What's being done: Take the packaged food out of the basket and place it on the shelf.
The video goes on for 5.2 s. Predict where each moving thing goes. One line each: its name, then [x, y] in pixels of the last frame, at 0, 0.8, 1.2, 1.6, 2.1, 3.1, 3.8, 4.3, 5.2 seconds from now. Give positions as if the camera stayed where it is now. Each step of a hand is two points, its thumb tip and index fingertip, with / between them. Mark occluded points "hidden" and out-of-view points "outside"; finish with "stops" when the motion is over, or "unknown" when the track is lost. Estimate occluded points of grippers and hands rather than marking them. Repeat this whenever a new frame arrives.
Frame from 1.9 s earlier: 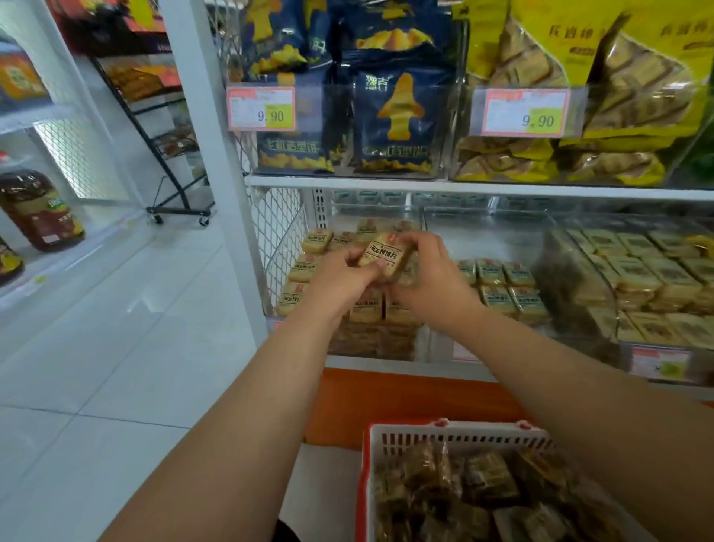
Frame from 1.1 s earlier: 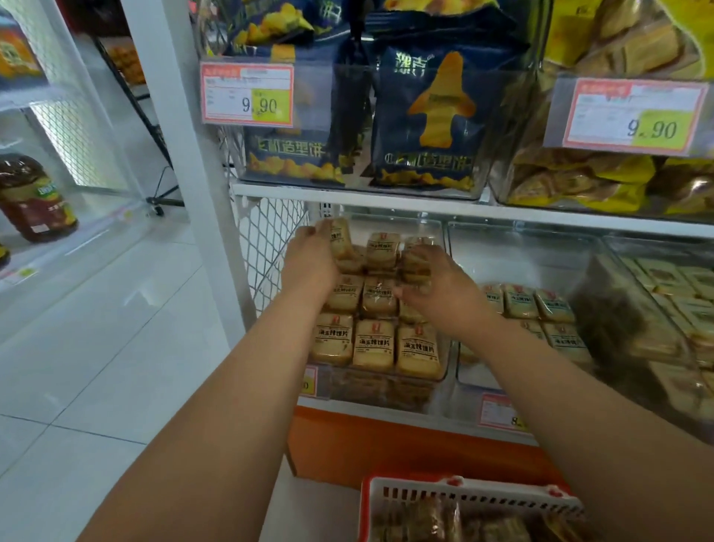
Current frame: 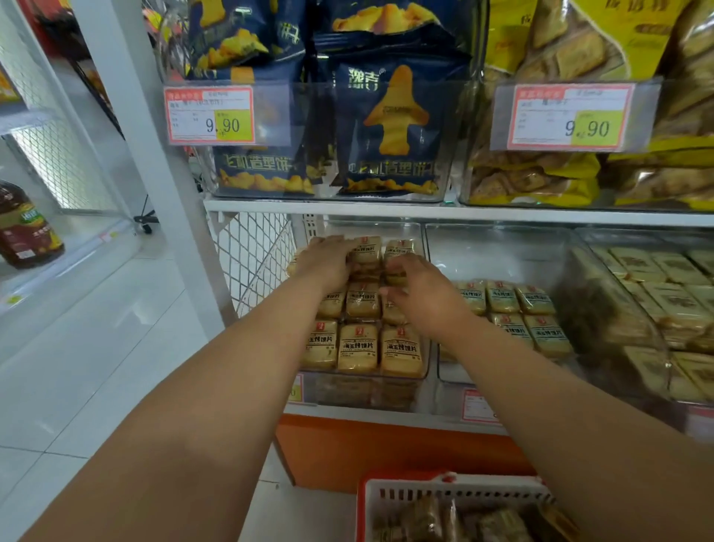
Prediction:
tan wrapped cracker packet: hidden hidden hidden hidden outside outside [350, 310] [304, 238] [301, 250]
left hand: [350, 263]/[362, 236] [425, 417]/[440, 406] outside outside outside outside/[411, 533] [316, 349]/[311, 320] [307, 326]/[302, 305] [313, 336]/[301, 307]
right hand: [381, 287]/[389, 262] [512, 440]/[501, 436] outside outside outside outside/[448, 533] [338, 348]/[355, 312] [300, 262]/[313, 238] [305, 265]/[333, 241]

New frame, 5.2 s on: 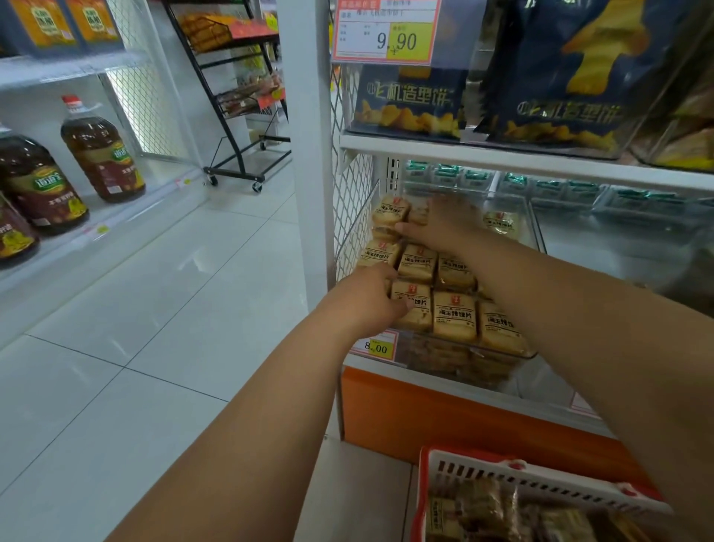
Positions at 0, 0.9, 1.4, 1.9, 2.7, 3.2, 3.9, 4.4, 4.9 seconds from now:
left hand: [413, 297]/[397, 267] [413, 307]/[397, 274] [408, 311]/[401, 281] [416, 312]/[401, 286] [423, 247]/[419, 212] [438, 244]/[427, 215] outside outside outside
right hand: [396, 226]/[424, 206] [393, 227]/[400, 200] [394, 225]/[420, 188] [410, 230]/[441, 194] [453, 254]/[444, 227] [446, 254]/[444, 221] outside outside outside

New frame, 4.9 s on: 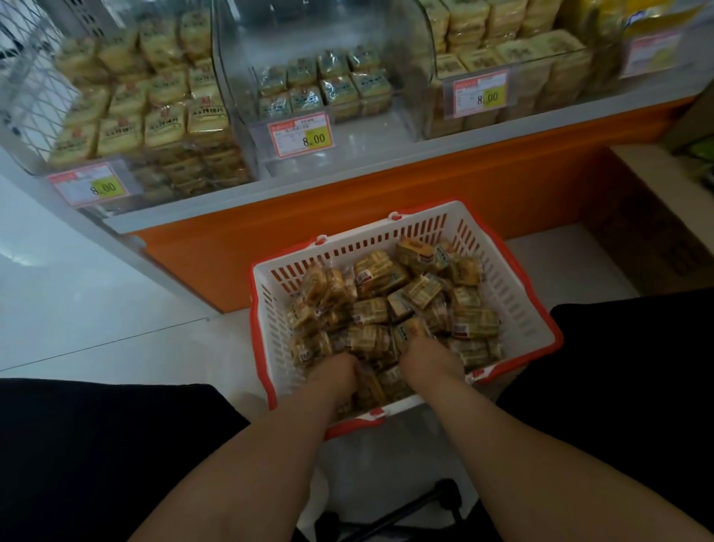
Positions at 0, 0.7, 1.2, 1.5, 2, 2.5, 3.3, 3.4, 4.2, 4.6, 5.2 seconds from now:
tan wrapped cracker packet: [413, 333] [369, 297] [332, 260] [254, 127] [190, 58] [203, 61] [194, 57] stops
tan wrapped cracker packet: hidden hidden hidden hidden hidden hidden [334, 284] [335, 281] [312, 276] [330, 219] [133, 61]
left hand: [355, 375]/[360, 378] [341, 294]/[350, 285] [325, 260]/[326, 228] [234, 132]/[228, 103] [168, 46]/[170, 35] [193, 64]/[186, 39] [321, 255]/[323, 242] [329, 261]/[330, 235] [304, 267]/[296, 250] [308, 227]/[306, 209] [175, 106]/outside
right hand: [413, 350]/[413, 353] [385, 289]/[377, 305] [352, 227]/[349, 240] [251, 154]/[280, 105] [273, 134]/[270, 96] [277, 139]/[276, 111] [389, 279]/[389, 283] [389, 281]/[387, 288] [377, 262]/[374, 263] [331, 226]/[336, 224] [131, 3]/[153, 17]

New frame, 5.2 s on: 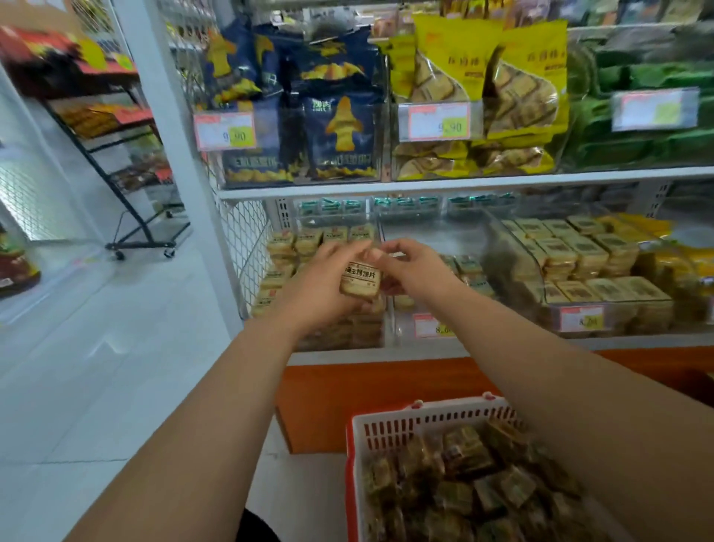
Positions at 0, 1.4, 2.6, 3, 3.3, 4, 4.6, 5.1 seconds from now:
tan wrapped cracker packet: [360, 278] [340, 260] [335, 259] stops
tan wrapped cracker packet: hidden hidden [423, 456] [425, 437] [421, 395] [322, 285] [310, 262] [314, 261]
left hand: [372, 304]/[369, 230] [341, 283]/[343, 244] [427, 451]/[425, 434] [414, 420]/[403, 411] [410, 397]/[411, 352] [335, 312]/[323, 243] [317, 280]/[308, 246] [331, 281]/[313, 251]
right hand: [371, 250]/[374, 254] [388, 278]/[385, 256] [494, 457]/[491, 453] [462, 446]/[452, 448] [432, 412]/[419, 410] [333, 260]/[327, 263] [353, 271]/[341, 264] [345, 274]/[342, 258]

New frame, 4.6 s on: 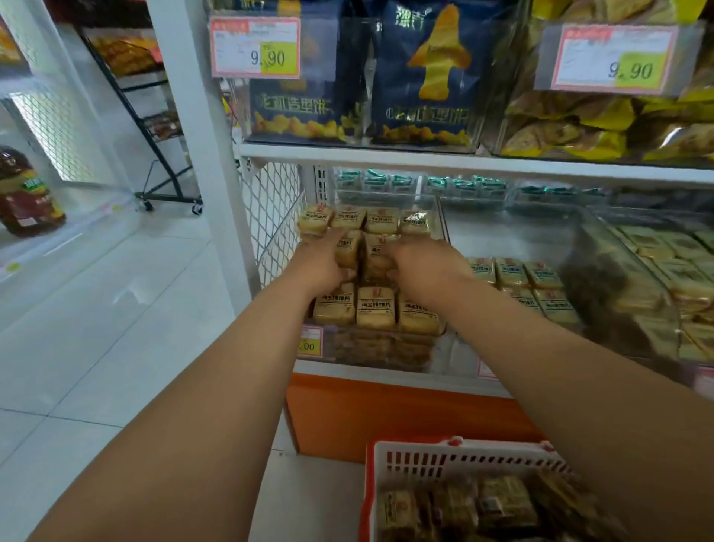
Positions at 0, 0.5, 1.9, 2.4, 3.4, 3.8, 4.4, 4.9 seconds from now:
tan wrapped cracker packet: hidden hidden hidden [528, 486] [436, 398] [386, 320] [335, 256] [304, 246]
left hand: [353, 272]/[347, 226] [371, 276]/[351, 233] [511, 513]/[512, 466] [538, 481]/[539, 480] [422, 395]/[417, 335] [357, 272]/[377, 298] [293, 278]/[304, 279] [287, 297]/[300, 298]
right hand: [402, 267]/[387, 255] [390, 270]/[389, 248] [552, 541]/[552, 514] [564, 518]/[548, 498] [403, 443]/[449, 390] [361, 360]/[395, 300] [336, 289]/[342, 243] [299, 269]/[299, 240]

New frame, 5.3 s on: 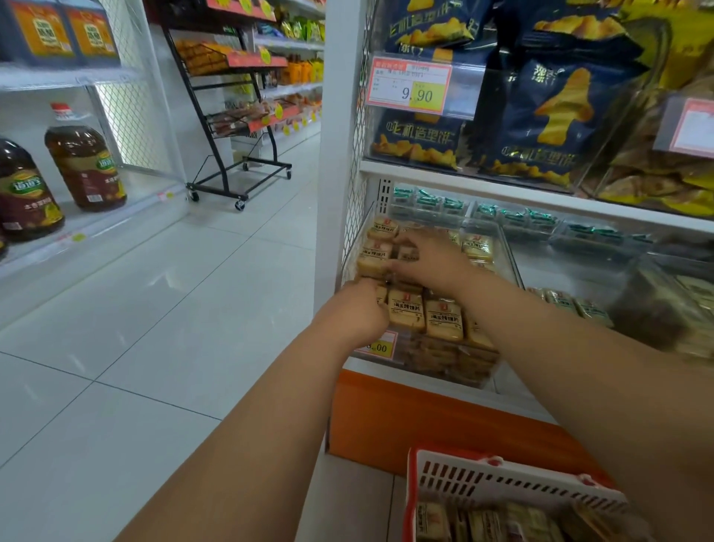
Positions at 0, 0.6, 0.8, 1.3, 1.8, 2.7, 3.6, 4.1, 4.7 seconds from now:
tan wrapped cracker packet: [527, 526] [527, 526] [527, 526] [511, 518] [517, 518] [537, 471] [486, 306] [493, 315] [512, 324]
left hand: [380, 304]/[385, 296] [504, 382]/[507, 382] [531, 489]/[534, 488] outside/[535, 516] [534, 531]/[540, 515] [551, 459]/[547, 456] [468, 321]/[477, 321] [475, 333]/[475, 312] [567, 430]/[569, 408]
right hand: [383, 265]/[389, 242] [565, 427]/[555, 415] [602, 515]/[593, 504] outside/[546, 526] [556, 535]/[552, 504] [578, 537]/[608, 477] [493, 334]/[494, 294] [499, 346]/[504, 306] [600, 476]/[595, 466]

